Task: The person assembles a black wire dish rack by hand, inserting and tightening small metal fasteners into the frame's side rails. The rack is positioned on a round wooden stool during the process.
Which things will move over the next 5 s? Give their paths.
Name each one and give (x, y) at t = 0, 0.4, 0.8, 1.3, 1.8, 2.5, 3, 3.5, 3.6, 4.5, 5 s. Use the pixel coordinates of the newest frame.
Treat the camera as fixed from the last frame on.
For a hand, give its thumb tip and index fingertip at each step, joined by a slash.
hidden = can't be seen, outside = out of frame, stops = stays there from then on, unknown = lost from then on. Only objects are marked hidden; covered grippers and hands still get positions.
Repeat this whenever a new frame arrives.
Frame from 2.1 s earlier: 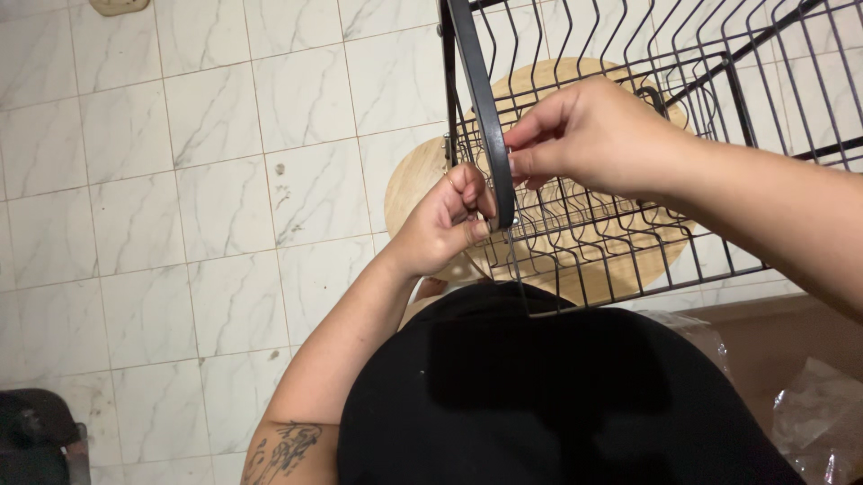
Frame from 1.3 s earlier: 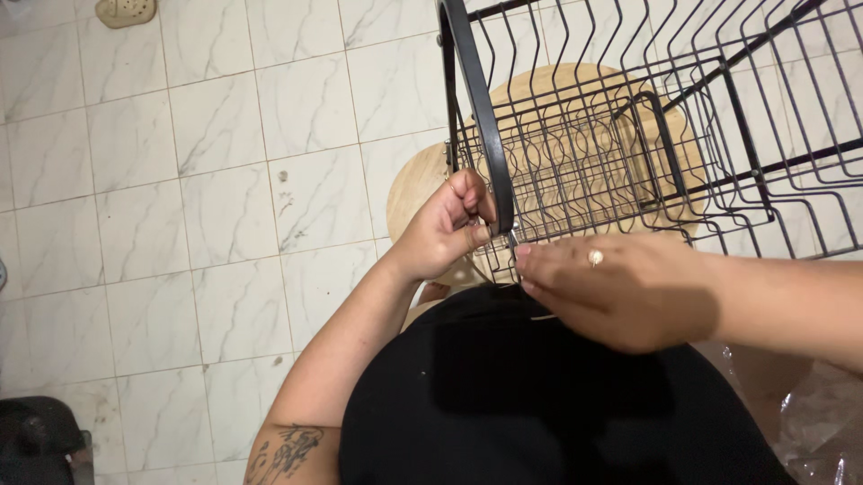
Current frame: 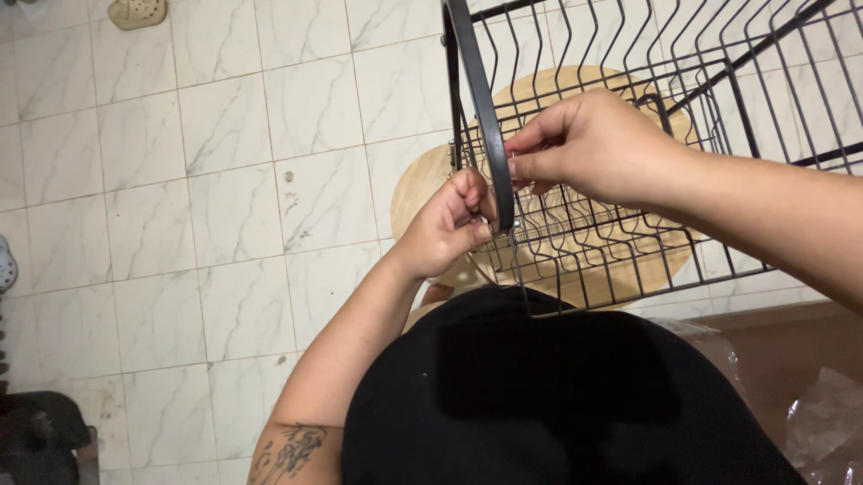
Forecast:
small flat metal wrench: (515, 178) (514, 179) (519, 201) (522, 238) (515, 179) (516, 177) (526, 218) (524, 235) (530, 233) (562, 199) (558, 194)
left hand: (494, 229)/(475, 204) (495, 230)/(471, 206) (496, 230)/(472, 207) (495, 231)/(476, 207) (494, 228)/(475, 204) (495, 229)/(473, 206) (495, 231)/(502, 198) (494, 233)/(509, 220) (496, 231)/(511, 217) (492, 229)/(499, 217) (493, 229)/(500, 216)
right hand: (513, 169)/(506, 160) (516, 170)/(508, 162) (527, 208)/(516, 188) (552, 283)/(531, 249) (513, 161)/(507, 157) (515, 172)/(510, 161) (541, 233)/(543, 217) (560, 289)/(549, 256) (563, 277)/(549, 251) (518, 234)/(529, 230) (518, 240)/(530, 228)

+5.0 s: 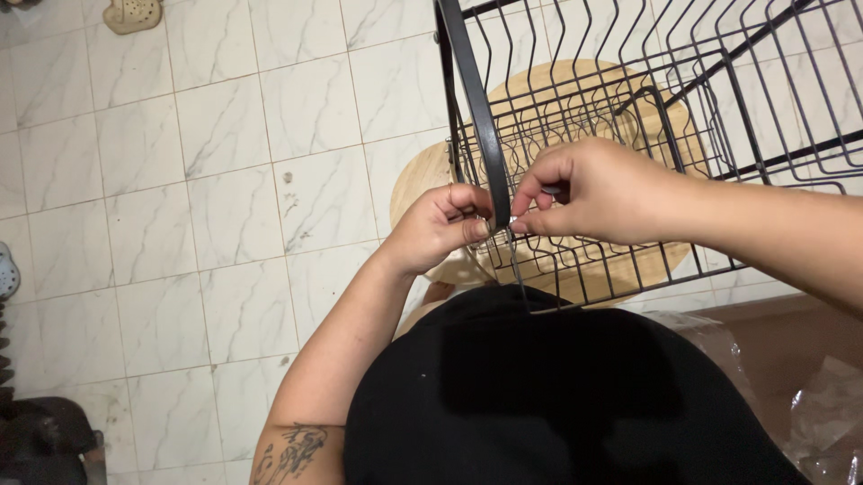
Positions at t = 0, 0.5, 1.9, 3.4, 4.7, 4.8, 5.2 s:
black wire dish rack: (645, 151) (647, 152) (647, 152) (651, 152) (638, 188) (632, 184) (639, 161)
small flat metal wrench: (552, 190) hidden (561, 194) hidden (634, 312) (608, 303) hidden
left hand: (489, 226)/(496, 213) (490, 227)/(499, 211) (490, 229)/(500, 213) (484, 224)/(490, 207) (484, 216)/(491, 197) (482, 209)/(488, 186) (477, 179)/(482, 160)
right hand: (512, 237)/(525, 224) (524, 232)/(528, 214) (519, 231)/(516, 217) (515, 229)/(520, 221) (609, 326)/(603, 319) (584, 311)/(583, 309) (597, 274)/(597, 274)

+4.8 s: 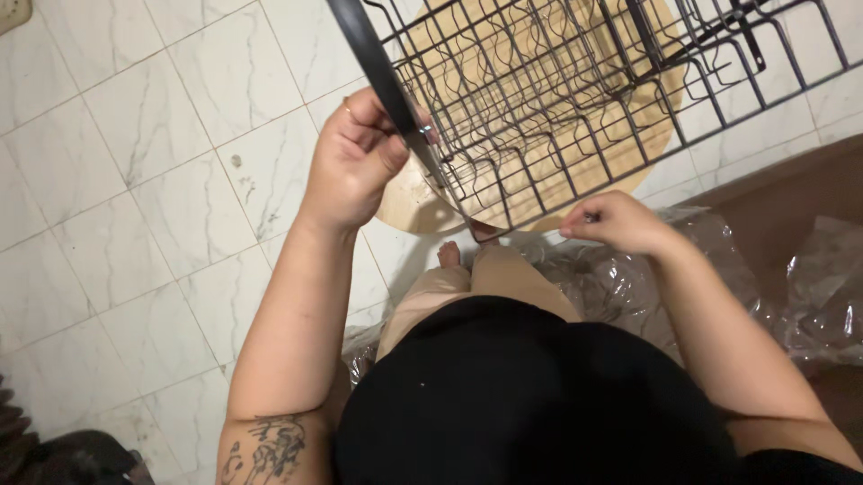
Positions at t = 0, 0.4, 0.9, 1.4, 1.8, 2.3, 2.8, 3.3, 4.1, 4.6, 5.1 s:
black wire dish rack: (587, 65) (582, 41) (583, 2) (566, 3) outside outside outside outside outside outside outside
small flat metal wrench: (591, 218) hidden hidden hidden (614, 201) (690, 153) outside (747, 3) outside outside hidden
left hand: (408, 144)/(412, 113) (391, 106)/(395, 80) (388, 103)/(393, 88) (385, 106)/(387, 97) (396, 106)/(397, 89) (408, 108)/(395, 88) (403, 116)/(393, 92) (394, 125)/(382, 108) (403, 125)/(388, 104) (407, 126)/(398, 106) (391, 130)/(381, 119)
right hand: (567, 233)/(566, 231) (576, 188)/(577, 188) (563, 149)/(559, 149) (569, 160)/(572, 169) (623, 211)/(596, 201) (690, 171)/(663, 147) (764, 32)/outside (716, 41)/(691, 18) outside outside outside

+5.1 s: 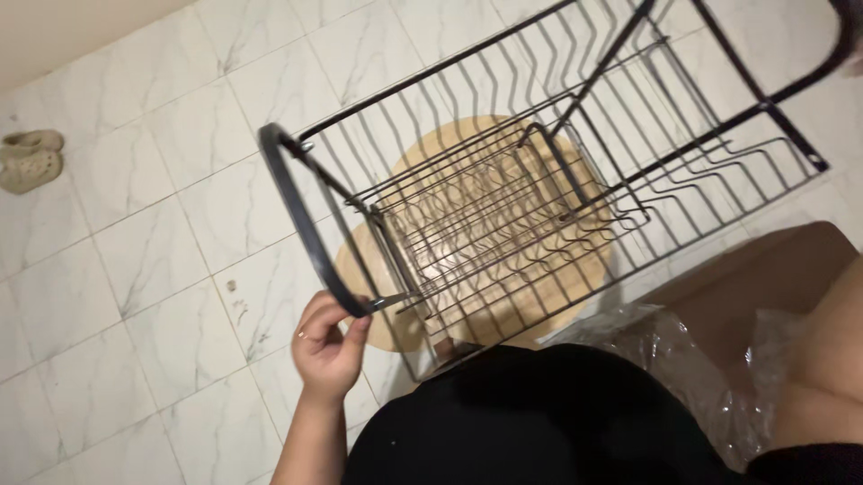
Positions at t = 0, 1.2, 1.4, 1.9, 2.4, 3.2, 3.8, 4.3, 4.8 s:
black wire dish rack: (519, 189) (526, 191) (526, 191) (526, 191) (526, 186) (539, 181) (548, 176) (551, 172) (532, 203)
small silver screwdriver: hidden (422, 383) (550, 380) (732, 298) (807, 259) (784, 246) hidden hidden hidden
left hand: (368, 313)/(360, 308) (417, 392)/(407, 382) (538, 399)/(536, 385) (725, 315)/(731, 299) (797, 273)/(809, 255) (765, 271)/(785, 247) (773, 267)/(783, 249) (771, 306)/(784, 292) (609, 305)/(604, 295)

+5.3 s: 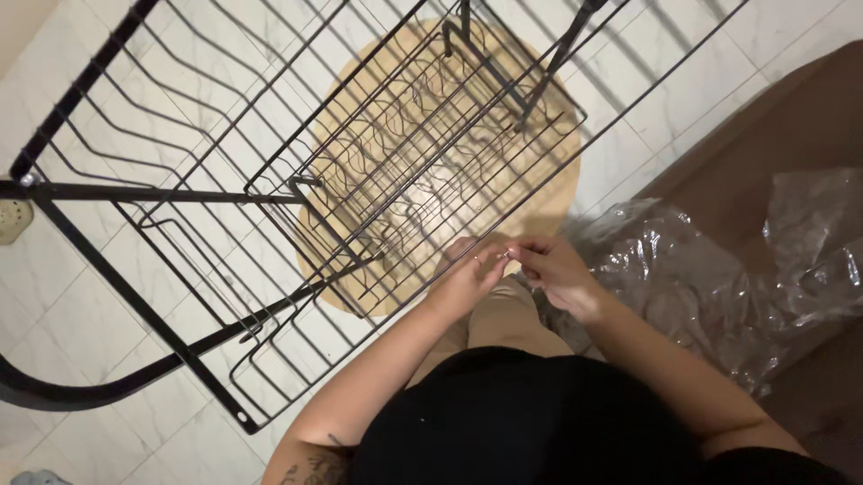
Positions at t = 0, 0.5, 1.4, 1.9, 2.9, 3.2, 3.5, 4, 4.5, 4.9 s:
black wire dish rack: (378, 148) (378, 148) (378, 148) (378, 148) (351, 142) (347, 144) (351, 139) stops
small flat metal wrench: hidden hidden hidden (75, 102) outside outside outside outside outside outside
left hand: (508, 266)/(508, 246) (446, 341)/(453, 332) (424, 408)/(451, 393) (55, 322)/(35, 310) (57, 176)/(113, 136) (54, 176)/(112, 136) (66, 174)/(116, 140) (63, 176)/(118, 139) (62, 171)/(123, 139) (68, 168)/(130, 141)
right hand: (514, 247)/(506, 248) (487, 208)/(490, 210) (537, 312)/(482, 296) (108, 150)/(87, 122) outside outside outside outside outside (2, 171)/outside

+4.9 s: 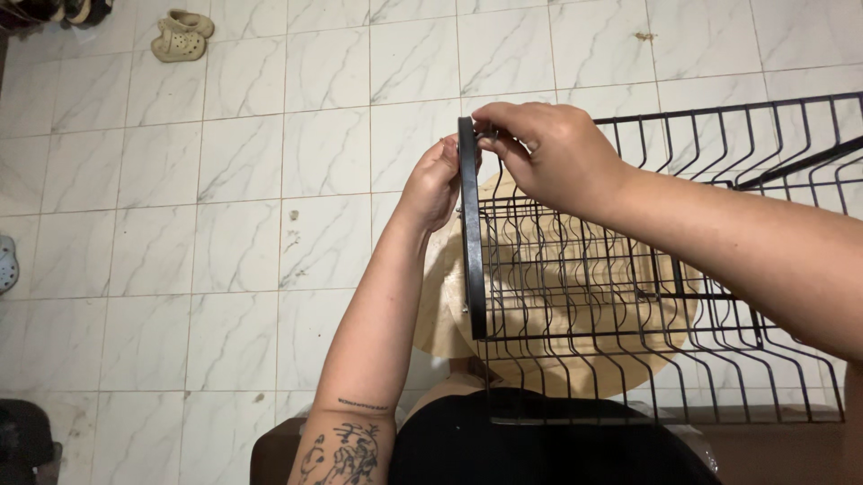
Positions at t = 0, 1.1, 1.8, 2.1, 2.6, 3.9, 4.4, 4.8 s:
left hand: (448, 138)/(481, 144) (455, 145)/(470, 136) (459, 145)/(469, 142) (458, 145)/(467, 142) (456, 144)/(465, 140) (456, 142)/(458, 135) stops
right hand: (485, 143)/(474, 119) (480, 160)/(473, 136) (489, 178)/(484, 168) (493, 191)/(482, 174) (486, 198)/(477, 179) (490, 116)/(485, 93) (489, 106)/(507, 110) (487, 104)/(499, 100)

